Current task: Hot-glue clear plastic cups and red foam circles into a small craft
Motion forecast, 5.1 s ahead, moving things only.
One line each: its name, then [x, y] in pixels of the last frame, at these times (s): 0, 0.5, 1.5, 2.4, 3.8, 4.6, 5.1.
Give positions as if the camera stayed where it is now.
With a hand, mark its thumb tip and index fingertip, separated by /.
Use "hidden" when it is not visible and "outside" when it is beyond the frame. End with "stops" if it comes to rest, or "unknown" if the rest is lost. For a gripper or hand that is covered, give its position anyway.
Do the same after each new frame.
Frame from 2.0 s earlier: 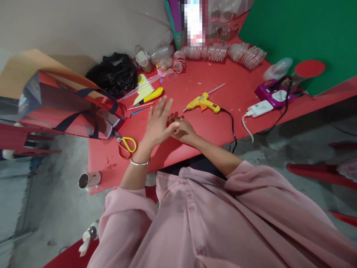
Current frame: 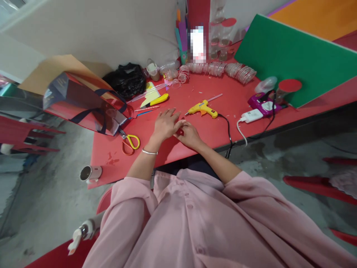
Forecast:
clear plastic cup craft with red foam circle top: [181, 132] [180, 130] [171, 128] stops
left hand: [185, 121]/[181, 113] [184, 120]/[180, 111] [131, 106]/[153, 102] [121, 118]/[134, 108] [123, 119]/[139, 110] stops
right hand: [175, 134]/[175, 130] [175, 133]/[175, 129] [178, 119]/[172, 111] [153, 127]/[150, 120] [153, 127]/[151, 123] stops

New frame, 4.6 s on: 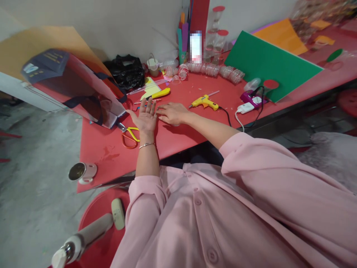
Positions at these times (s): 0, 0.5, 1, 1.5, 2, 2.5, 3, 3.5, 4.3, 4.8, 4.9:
left hand: [127, 107]/[146, 99] [128, 107]/[146, 99] [127, 107]/[144, 99] [136, 105]/[153, 103] [143, 102]/[157, 104] [137, 104]/[155, 100] [123, 105]/[138, 91] [123, 100]/[135, 89] [122, 100]/[137, 88] [125, 100]/[137, 89] [126, 99]/[137, 88]
right hand: [159, 117]/[156, 113] [159, 118]/[156, 114] [158, 120]/[154, 106] [153, 120]/[149, 102] [160, 98]/[151, 89] [183, 116]/[183, 104] [159, 110]/[158, 112] [151, 108]/[145, 106] [150, 97]/[145, 95] [147, 95]/[139, 89] [149, 94]/[141, 90]

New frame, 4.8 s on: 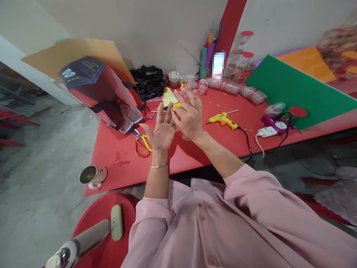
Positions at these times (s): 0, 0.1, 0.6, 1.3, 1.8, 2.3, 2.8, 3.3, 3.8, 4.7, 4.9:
right hand: [171, 110]/[164, 103] [173, 109]/[166, 104] [174, 109]/[172, 90] [175, 110]/[172, 89] [177, 112]/[175, 92] [174, 111]/[171, 91] [173, 111]/[169, 90] [172, 114]/[170, 94] [178, 107]/[177, 86] [175, 112]/[171, 91] [175, 112]/[171, 92]

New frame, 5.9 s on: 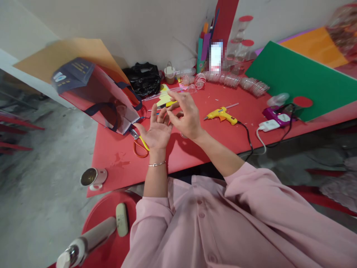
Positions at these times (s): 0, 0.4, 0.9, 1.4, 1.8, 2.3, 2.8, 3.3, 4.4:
left hand: [141, 115]/[155, 103] [140, 116]/[155, 104] [140, 116]/[157, 104] [139, 117]/[158, 105] [138, 118]/[159, 105] [137, 116]/[153, 101] [141, 116]/[158, 100] [146, 116]/[164, 106] [210, 146]/[208, 149]
right hand: [173, 109]/[167, 90] [172, 110]/[168, 90] [174, 109]/[169, 89] [172, 110]/[167, 90] [177, 107]/[173, 87] [177, 141]/[169, 131] [171, 137]/[162, 125] [175, 137]/[168, 124] [227, 137]/[221, 126]

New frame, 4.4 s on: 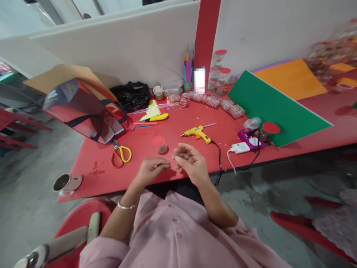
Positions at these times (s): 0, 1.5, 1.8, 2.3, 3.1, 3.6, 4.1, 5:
clear plastic cup craft with red foam circle top: [161, 144] [161, 144] [161, 144] [141, 137] [145, 139] [155, 142] [155, 142] [154, 130]
left hand: [169, 165]/[169, 166] [151, 147]/[151, 139] [164, 155]/[160, 136] [146, 141]/[136, 129] [147, 145]/[141, 130] [156, 149]/[150, 132] [153, 147]/[152, 140] [154, 136]/[152, 132]
right hand: [176, 158]/[178, 147] [163, 164]/[151, 158] [180, 145]/[176, 138] [162, 161]/[172, 144] [117, 225]/[117, 223] [135, 194]/[136, 196] [159, 147]/[158, 141] [155, 141]/[154, 127]

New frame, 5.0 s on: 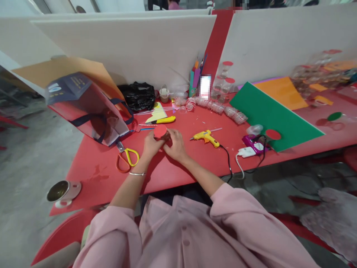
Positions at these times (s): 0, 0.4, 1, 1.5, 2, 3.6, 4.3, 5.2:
clear plastic cup craft with red foam circle top: [162, 132] [163, 122] [168, 120] [167, 121] [169, 136] [168, 139] stops
left hand: [165, 138]/[162, 134] [166, 127]/[164, 124] [163, 126]/[161, 129] [151, 122]/[154, 132] [139, 181]/[139, 183] unknown
right hand: [166, 144]/[165, 129] [168, 128]/[166, 119] [166, 125]/[169, 120] [164, 125]/[167, 121] [168, 144]/[170, 135] [174, 144]/[173, 138] [165, 147]/[171, 135] [164, 148]/[171, 135]

